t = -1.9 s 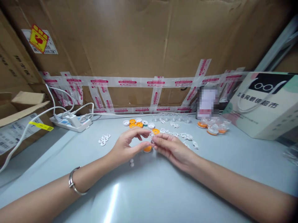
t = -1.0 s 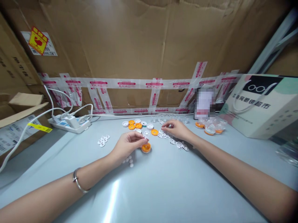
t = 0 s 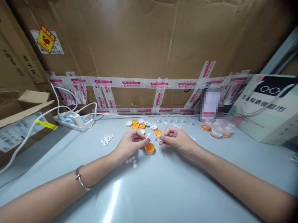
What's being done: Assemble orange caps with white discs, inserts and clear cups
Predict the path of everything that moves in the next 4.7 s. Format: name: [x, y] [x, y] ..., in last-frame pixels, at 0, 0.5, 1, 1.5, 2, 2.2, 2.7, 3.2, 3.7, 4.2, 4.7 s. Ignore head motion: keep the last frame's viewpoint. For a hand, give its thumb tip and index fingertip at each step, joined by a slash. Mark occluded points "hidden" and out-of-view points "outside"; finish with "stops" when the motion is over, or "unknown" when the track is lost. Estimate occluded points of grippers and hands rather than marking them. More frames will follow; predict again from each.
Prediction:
white plastic insert stem: [149, 136] [154, 143] [152, 142] [153, 142] [153, 143] [153, 143] [152, 143] [153, 142] [152, 142] [150, 135] [150, 139]
white perforated insert: [159, 138] [156, 144] [155, 142] [155, 142] [155, 143] [155, 143] [154, 143] [154, 142] [153, 142] [152, 134] [152, 139]
left hand: [152, 140]/[144, 139] [147, 147]/[156, 149] [145, 144]/[152, 147] [146, 144]/[153, 147] [146, 147]/[153, 147] [147, 147]/[152, 147] [154, 145]/[150, 145] [154, 143]/[150, 144] [154, 142]/[150, 144] [150, 138]/[146, 137] [147, 141]/[148, 141]
right hand: [158, 137]/[165, 138] [153, 142]/[150, 140] [157, 140]/[150, 137] [157, 141]/[152, 140] [157, 141]/[151, 141] [157, 143]/[153, 141] [156, 138]/[154, 143] [154, 142]/[153, 142] [153, 142]/[153, 143] [174, 119]/[172, 121] [171, 147]/[168, 145]

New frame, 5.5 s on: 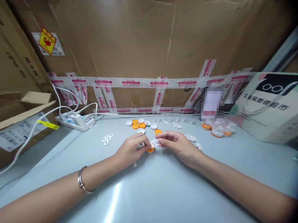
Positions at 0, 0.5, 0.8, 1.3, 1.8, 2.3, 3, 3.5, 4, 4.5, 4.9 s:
white perforated insert: [156, 142] [155, 142] [154, 143] [154, 143] [154, 143] [157, 139] [150, 143] stops
left hand: [149, 145]/[151, 149] [150, 146]/[152, 148] [150, 145]/[150, 144] [153, 148]/[153, 142] [152, 147]/[154, 144] [150, 144]/[151, 139] [153, 155]/[150, 146] [154, 155]/[150, 147] [154, 156]/[151, 147] [150, 155]/[150, 136] [154, 122]/[153, 116]
right hand: [158, 141]/[156, 138] [157, 144]/[153, 140] [155, 147]/[153, 142] [153, 147]/[153, 141] [154, 143]/[155, 140] [155, 141]/[160, 136] [151, 143]/[148, 139] [150, 146]/[149, 147] [150, 145]/[150, 147] [151, 156]/[151, 139] [152, 155]/[152, 149]

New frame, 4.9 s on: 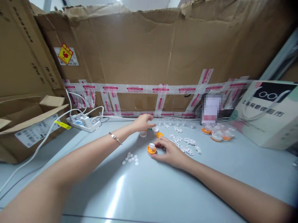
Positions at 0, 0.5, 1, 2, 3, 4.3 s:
clear plastic cup: hidden [158, 117] [148, 140] [150, 146] [149, 141] [148, 148]
left hand: [156, 125]/[154, 120] [160, 119]/[158, 116] [150, 146]/[152, 135] [151, 148]/[157, 143] [149, 144]/[148, 138] [147, 143]/[147, 147]
right hand: [153, 155]/[153, 150] [153, 154]/[152, 149] [152, 155]/[150, 149] [151, 155]/[152, 152] [152, 149]/[152, 146] [152, 154]/[150, 146]

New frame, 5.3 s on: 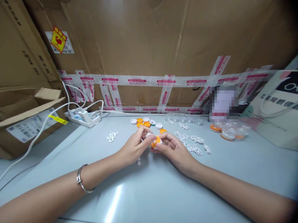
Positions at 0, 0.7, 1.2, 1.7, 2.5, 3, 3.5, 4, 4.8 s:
orange cap with white base: [156, 142] [161, 146] [167, 146] [172, 144] [169, 146] [169, 147] [163, 137] [154, 128] [153, 128]
white plastic insert stem: hidden [156, 141] hidden hidden hidden hidden [159, 130] [151, 121] [151, 120]
white perforated insert: hidden [156, 140] hidden hidden hidden hidden [158, 129] [150, 120] [151, 119]
white perforated insert: hidden [156, 140] hidden hidden hidden hidden [158, 129] [150, 120] [151, 119]
clear plastic cup: [152, 139] [156, 141] hidden hidden hidden hidden [159, 130] [151, 121] [151, 119]
left hand: [153, 134]/[153, 136] [160, 146]/[160, 137] [167, 151]/[162, 154] [167, 141]/[164, 140] [171, 149]/[165, 145] [170, 142]/[167, 141] [164, 133]/[164, 123] [155, 127]/[157, 126] [155, 127]/[159, 128]
right hand: [158, 144]/[159, 141] [161, 137]/[159, 141] [164, 143]/[170, 152] [167, 140]/[172, 147] [163, 141]/[169, 150] [164, 137]/[166, 145] [162, 126]/[157, 131] [156, 124]/[153, 123] [154, 128]/[156, 125]

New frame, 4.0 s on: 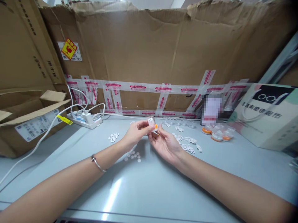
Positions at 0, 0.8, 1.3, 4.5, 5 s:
orange cap with white base: [154, 128] [153, 128] [152, 126] [216, 136] hidden
clear plastic cup: [151, 122] [152, 120] [152, 119] [214, 131] hidden
right hand: [156, 125]/[154, 124] [154, 128]/[156, 125] [155, 125]/[153, 122] [208, 133]/[208, 127] [177, 134]/[172, 128]

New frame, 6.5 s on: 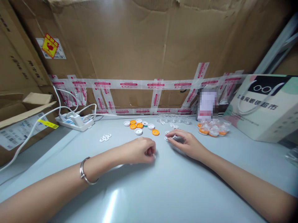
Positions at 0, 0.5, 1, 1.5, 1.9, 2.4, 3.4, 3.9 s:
orange cap: [156, 132] [155, 132] [152, 152] [152, 156] [152, 155] [152, 155] [151, 155] [148, 149]
left hand: [151, 158]/[153, 156] [141, 154]/[143, 153] [140, 157]/[143, 152] [142, 163]/[152, 162] [141, 159]/[150, 156] [94, 132]/[95, 132] [97, 132]/[95, 133] [121, 135]/[120, 135]
right hand: [170, 140]/[166, 138] [154, 135]/[155, 131] [155, 159]/[151, 152] [152, 162]/[152, 155] [152, 161]/[152, 156] [154, 160]/[152, 155] [153, 159]/[149, 154] [148, 153]/[145, 147]

